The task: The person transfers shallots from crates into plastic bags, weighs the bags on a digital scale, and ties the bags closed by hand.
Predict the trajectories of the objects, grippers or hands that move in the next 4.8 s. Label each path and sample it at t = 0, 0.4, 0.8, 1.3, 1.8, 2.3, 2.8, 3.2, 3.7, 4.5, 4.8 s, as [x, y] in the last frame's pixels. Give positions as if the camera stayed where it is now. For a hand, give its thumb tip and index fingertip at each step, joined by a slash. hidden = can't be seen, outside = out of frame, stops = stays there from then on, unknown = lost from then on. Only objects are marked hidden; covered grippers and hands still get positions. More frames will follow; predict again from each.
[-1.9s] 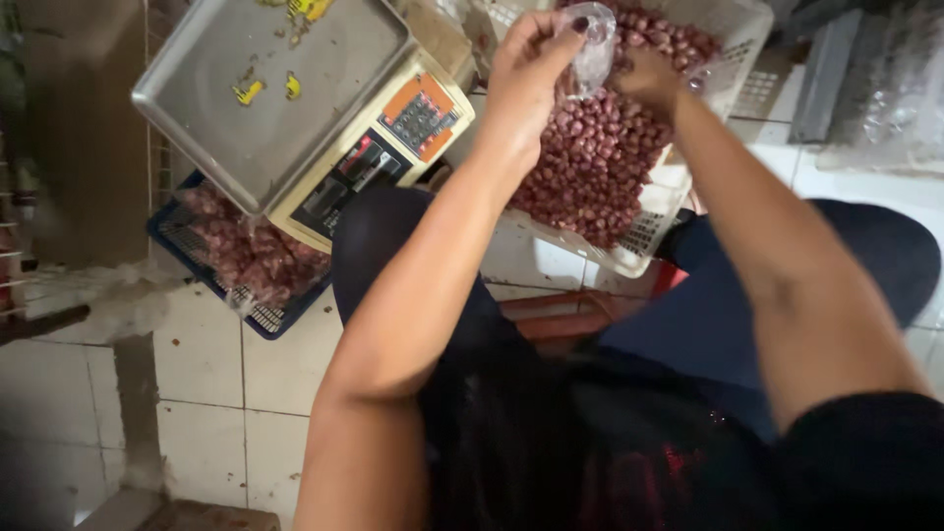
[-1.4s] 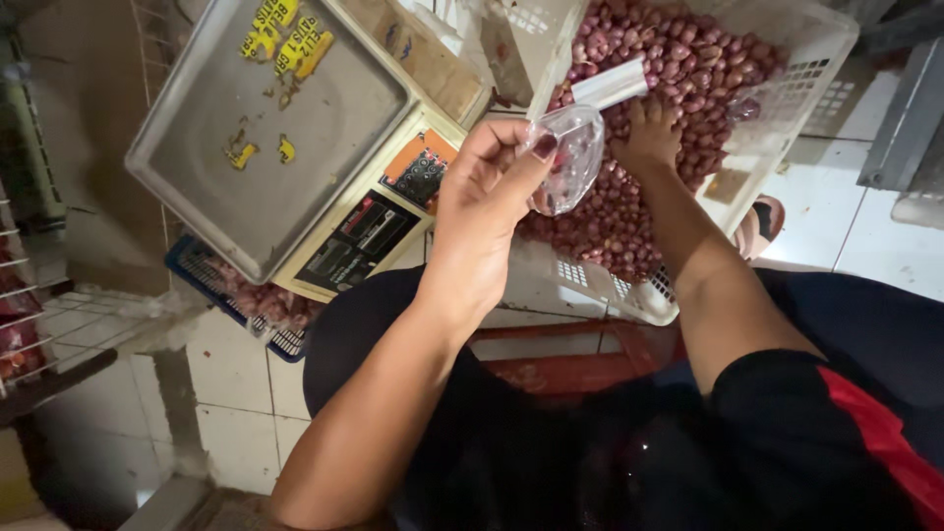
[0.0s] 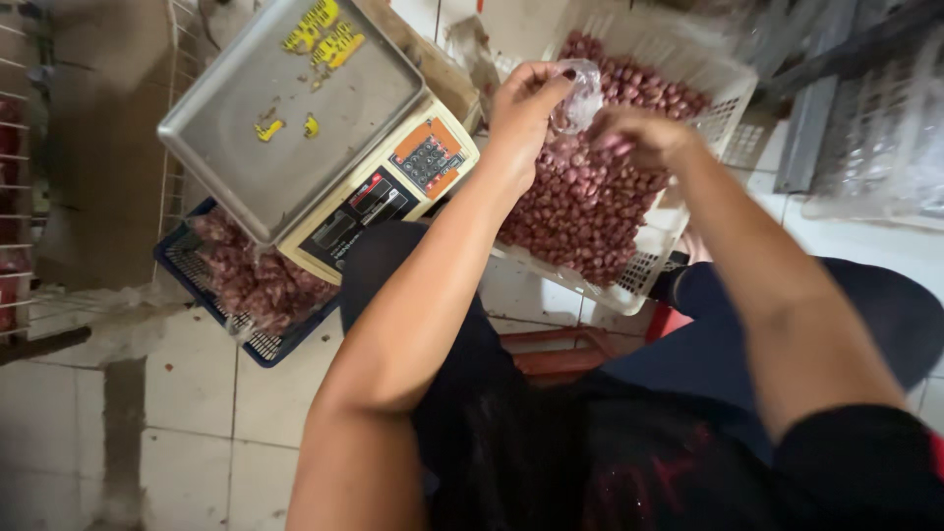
clear plastic bag: [577, 100] [604, 151] [602, 149] [601, 126] [582, 125] [559, 126] [587, 122] [614, 124] [629, 188] [629, 165] [629, 166]
handful of shallots: [617, 143] [660, 136] [625, 137] [585, 163] [567, 144] [549, 128] [567, 163] hidden hidden hidden hidden
handful of shallots: hidden hidden hidden hidden hidden hidden hidden [692, 133] [677, 186] [690, 151] hidden
left hand: [567, 83]/[565, 76] [621, 96]/[625, 89] [614, 105]/[620, 101] [586, 100]/[588, 100] [551, 116]/[552, 120] [534, 116]/[537, 116] [574, 92]/[573, 90] [612, 82]/[612, 74] [640, 129]/[642, 119] [627, 128]/[627, 119] [632, 130]/[637, 119]
right hand: [593, 135]/[582, 128] [671, 101]/[664, 116] [647, 110]/[641, 120] [674, 86]/[659, 79] [597, 189]/[602, 172] [539, 208]/[546, 179] [559, 211]/[553, 202] [706, 91]/[680, 95] [677, 153]/[662, 162] [685, 120]/[679, 110] [632, 187]/[635, 140]

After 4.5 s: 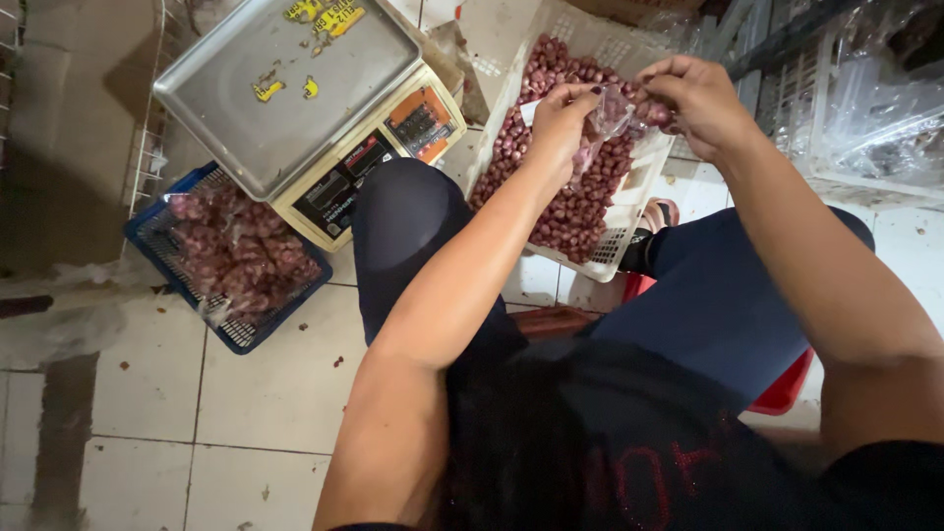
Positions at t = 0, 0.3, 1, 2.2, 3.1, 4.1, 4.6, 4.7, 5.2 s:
clear plastic bag: [602, 124] [601, 128] [612, 116] [555, 186] [565, 152] hidden hidden hidden hidden
clear plastic bag: hidden hidden hidden hidden hidden hidden [571, 74] [582, 75] [624, 72]
folded bundle of plastic bags: [531, 112] [531, 112] [531, 112] [531, 112] [531, 112] [538, 115] [575, 107] [588, 101] [559, 143]
left hand: [599, 89]/[599, 83] [604, 91]/[607, 83] [608, 137]/[610, 134] [561, 191]/[559, 193] [526, 123]/[521, 121] [523, 146]/[498, 143] [564, 123]/[539, 119] [580, 110]/[555, 102] [594, 76]/[594, 80]
right hand: [646, 82]/[641, 76] [604, 148]/[604, 106] [647, 80]/[637, 78] [577, 157]/[570, 160] [584, 127]/[580, 123] [531, 117]/[530, 112] [566, 79]/[587, 71] [587, 68]/[610, 65] [646, 71]/[654, 66]

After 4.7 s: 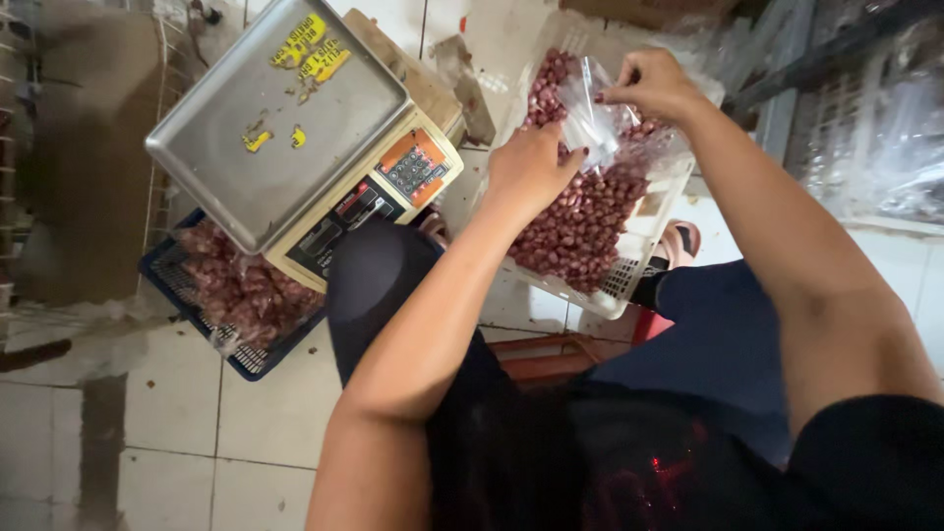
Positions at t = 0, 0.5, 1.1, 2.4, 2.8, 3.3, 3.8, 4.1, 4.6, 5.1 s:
clear plastic bag: [590, 103] [631, 113] [644, 128] [619, 109] [589, 180] [573, 213] [565, 216] [579, 169] [592, 161] [586, 158]
folded bundle of plastic bags: [593, 140] [558, 178] stops
folded clear plastic bag: hidden [630, 139] [605, 144] stops
left hand: [583, 153]/[556, 141] [597, 117]/[597, 121] [606, 134]/[614, 113] [537, 119]/[540, 112] [588, 161]/[591, 161] [577, 150]/[595, 160] [571, 160]/[581, 168] [580, 149]/[588, 163] [563, 128]/[578, 147] [576, 143]/[566, 151]
right hand: [596, 97]/[621, 91] [656, 112]/[665, 106] [676, 111]/[653, 96] [716, 100]/[722, 59] [619, 145]/[604, 143] [587, 142]/[578, 122] [557, 160]/[550, 150] [572, 128]/[559, 109] [618, 116]/[612, 89] [583, 157]/[598, 139]

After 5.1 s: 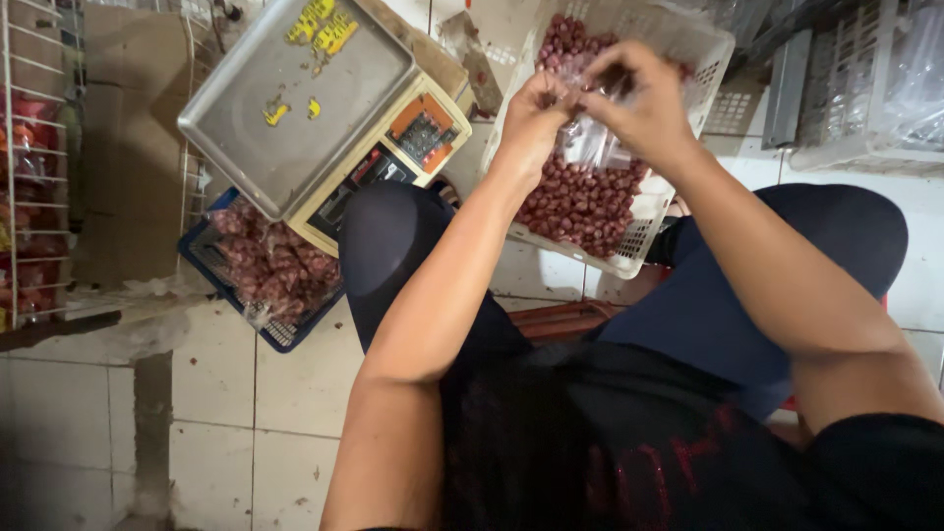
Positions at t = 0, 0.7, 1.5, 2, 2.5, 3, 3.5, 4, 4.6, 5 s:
clear plastic bag: [590, 100] [591, 100] [595, 89] [567, 78] [524, 37] [503, 57] [532, 80] [561, 65] [606, 121] [611, 111]
left hand: [581, 91]/[572, 99] [585, 114]/[569, 76] [584, 84]/[589, 82] [552, 83]/[539, 69] [506, 13]/[492, 22] [494, 52]/[486, 24] [517, 63]/[505, 52] [544, 52]/[539, 33] [610, 80]/[606, 75] [626, 118]/[629, 112]
right hand: [584, 94]/[598, 73] [608, 71]/[610, 70] [603, 90]/[599, 77] unknown

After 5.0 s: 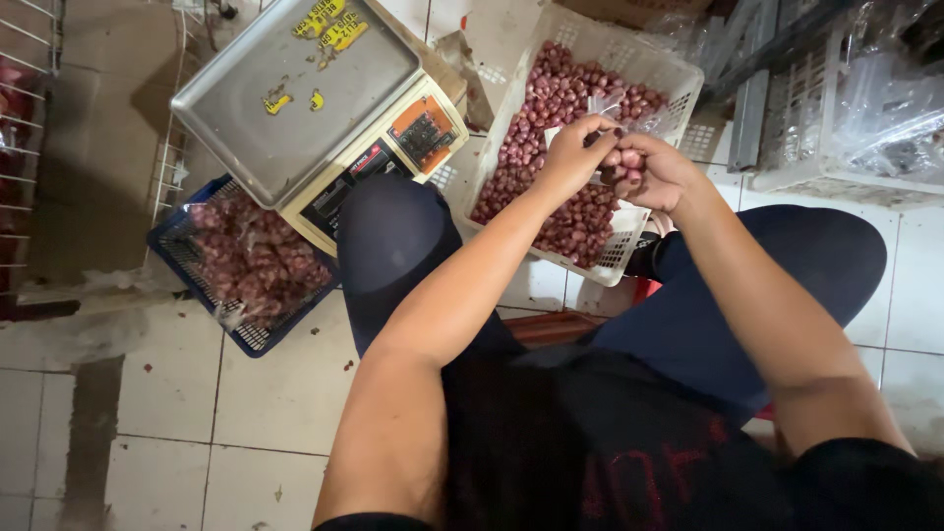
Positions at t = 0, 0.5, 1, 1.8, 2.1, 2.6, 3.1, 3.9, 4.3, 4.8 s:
clear plastic bag: [602, 125] [589, 124] [590, 160] [589, 145] [568, 129] [546, 105] [548, 106] [576, 103] [583, 117] [579, 107]
handful of shallots: [624, 165] [603, 159] [598, 166] hidden hidden [541, 112] [541, 114] hidden hidden hidden
handful of shallots: hidden hidden hidden hidden hidden hidden hidden [619, 62] [583, 82] hidden
left hand: [615, 132]/[618, 127] [599, 129]/[591, 119] [590, 131]/[590, 128] [580, 124]/[579, 122] [552, 99]/[550, 106] [529, 96]/[529, 90] [534, 95]/[535, 93] [560, 73]/[559, 68] [558, 77]/[562, 70] [565, 69]/[563, 65]
right hand: [621, 141]/[625, 158] [610, 139]/[597, 122] [600, 154]/[587, 141] [609, 125]/[600, 125] [569, 175]/[568, 169] [554, 225]/[568, 193] [550, 237]/[551, 217] [630, 60]/[623, 35] [594, 90]/[578, 51] [595, 87]/[596, 61]

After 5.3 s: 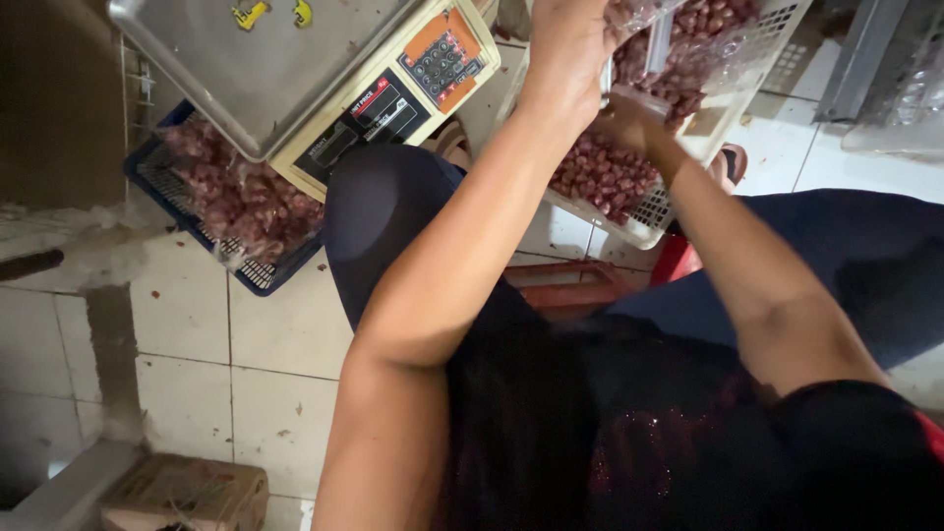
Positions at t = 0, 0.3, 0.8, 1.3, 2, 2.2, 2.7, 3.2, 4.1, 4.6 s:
clear plastic bag: [637, 18] [642, 8] outside outside [684, 32] [660, 49] [676, 44] [672, 43] [657, 35] outside
handful of shallots: hidden hidden hidden hidden [775, 26] [734, 7] [723, 33] [727, 58] hidden hidden
left hand: outside outside outside outside outside outside outside [644, 3]/outside [618, 33]/[620, 20] [633, 31]/[636, 29]
right hand: [584, 115]/[583, 97] [535, 156]/[536, 130] [521, 158]/[528, 132] [550, 164]/[556, 153] outside outside outside [709, 6]/outside outside outside

